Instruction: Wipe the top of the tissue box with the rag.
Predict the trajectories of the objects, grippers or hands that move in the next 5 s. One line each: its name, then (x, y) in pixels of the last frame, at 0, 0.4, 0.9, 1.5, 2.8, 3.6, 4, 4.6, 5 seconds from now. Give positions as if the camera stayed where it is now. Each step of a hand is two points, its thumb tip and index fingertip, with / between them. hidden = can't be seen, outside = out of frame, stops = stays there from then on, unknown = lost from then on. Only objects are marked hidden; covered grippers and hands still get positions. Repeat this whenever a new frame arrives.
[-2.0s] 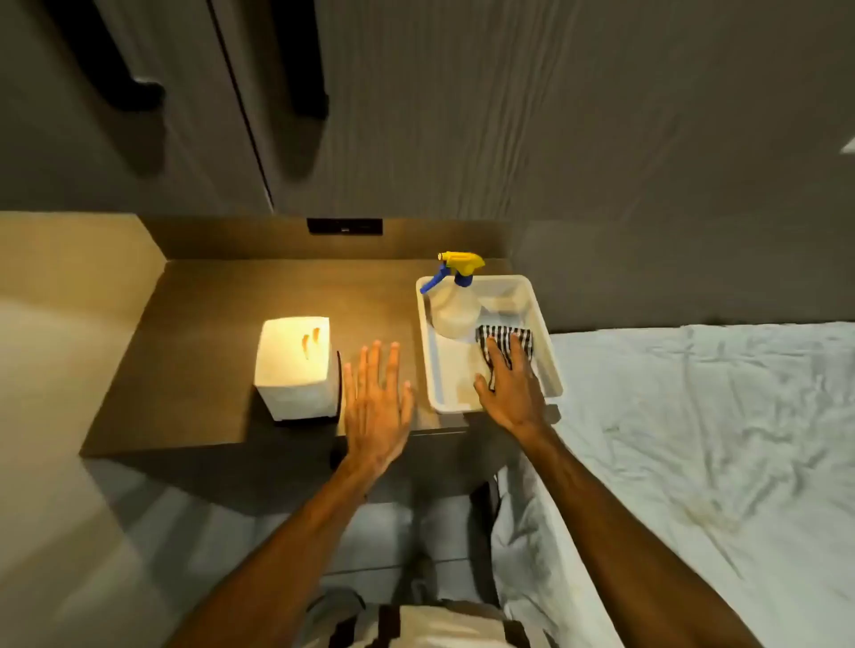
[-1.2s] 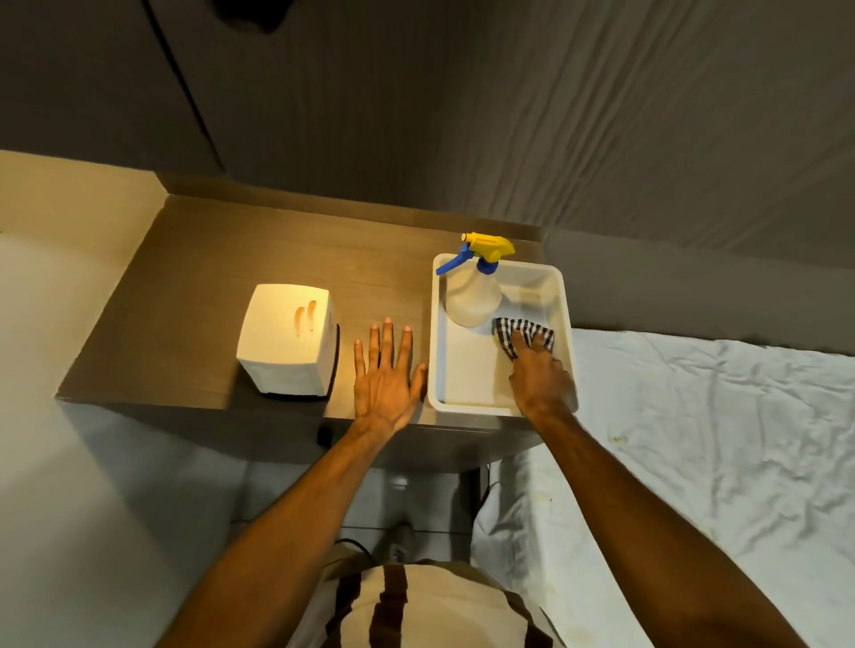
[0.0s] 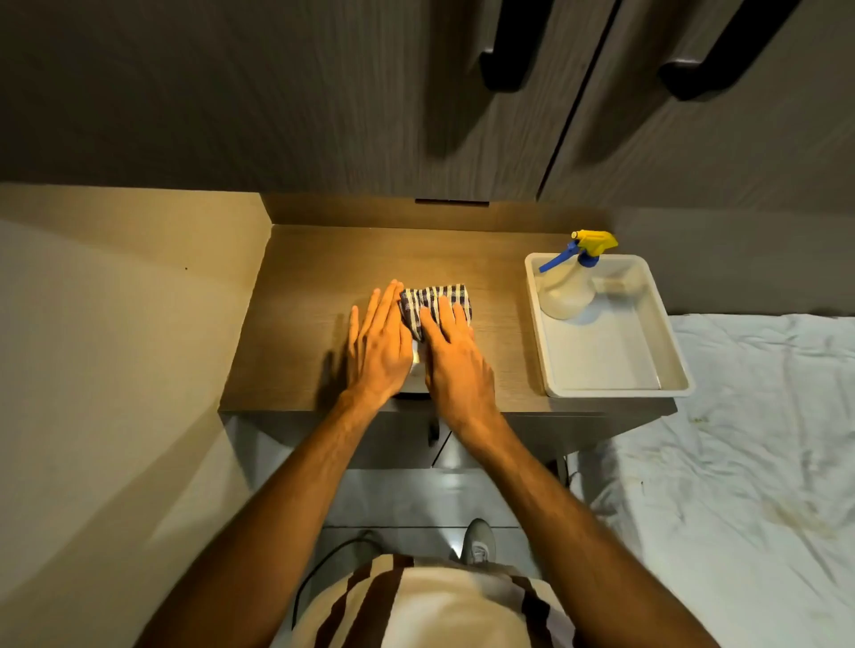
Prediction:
black and white checkered rag: (436, 309) (431, 292) (440, 291) (446, 313) (439, 289) (430, 288) (434, 302) (441, 289) (476, 356)
right hand: (427, 352)/(430, 303) (417, 322)/(425, 283) (430, 315)/(432, 285) (438, 355)/(439, 304) (432, 316)/(437, 280) (420, 317)/(421, 287) (422, 340)/(428, 299) (421, 314)/(431, 277) (475, 401)/(478, 356)

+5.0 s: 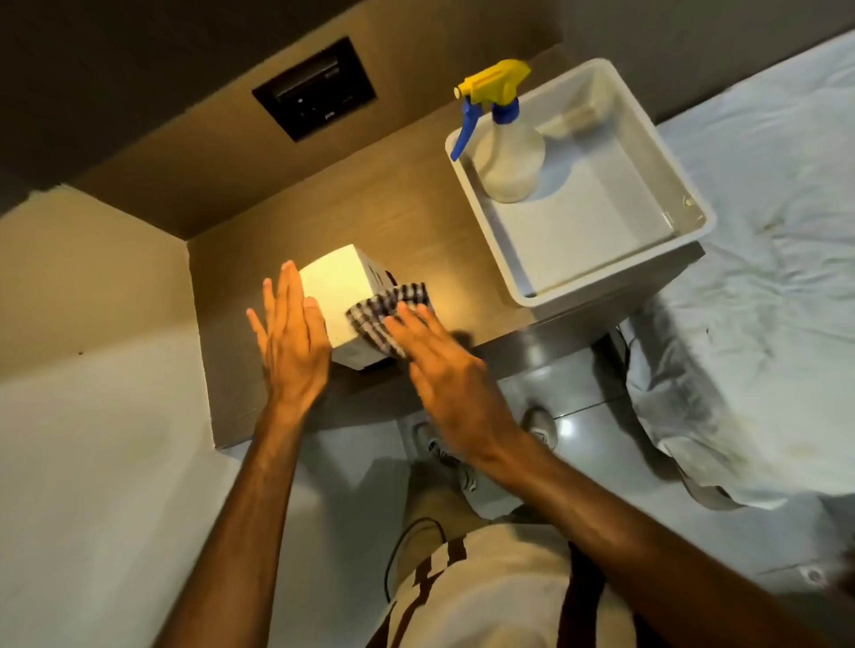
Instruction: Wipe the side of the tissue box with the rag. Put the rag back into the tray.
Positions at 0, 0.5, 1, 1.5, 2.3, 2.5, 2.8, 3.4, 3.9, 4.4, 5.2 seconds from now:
black and white checkered rag: (390, 317) (398, 275) (399, 279) (402, 281) (361, 237) (400, 290) (370, 243) (390, 269) (397, 281) (398, 306) (595, 198)
left hand: (307, 301)/(287, 267) (343, 260)/(336, 236) (345, 261)/(339, 238) (347, 261)/(342, 239) (347, 259)/(344, 249) (347, 265)/(346, 243) (343, 255)/(340, 238) (342, 261)/(330, 228) (344, 258)/(328, 226) (344, 258)/(330, 226) (481, 273)/(451, 248)
right hand: (418, 364)/(398, 313) (409, 289)/(403, 275) (400, 293)/(394, 278) (397, 295)/(393, 279) (376, 259)/(367, 242) (394, 312)/(394, 286) (383, 258)/(375, 246) (395, 287)/(391, 269) (391, 296)/(390, 274) (397, 311)/(394, 299) (601, 213)/(603, 191)

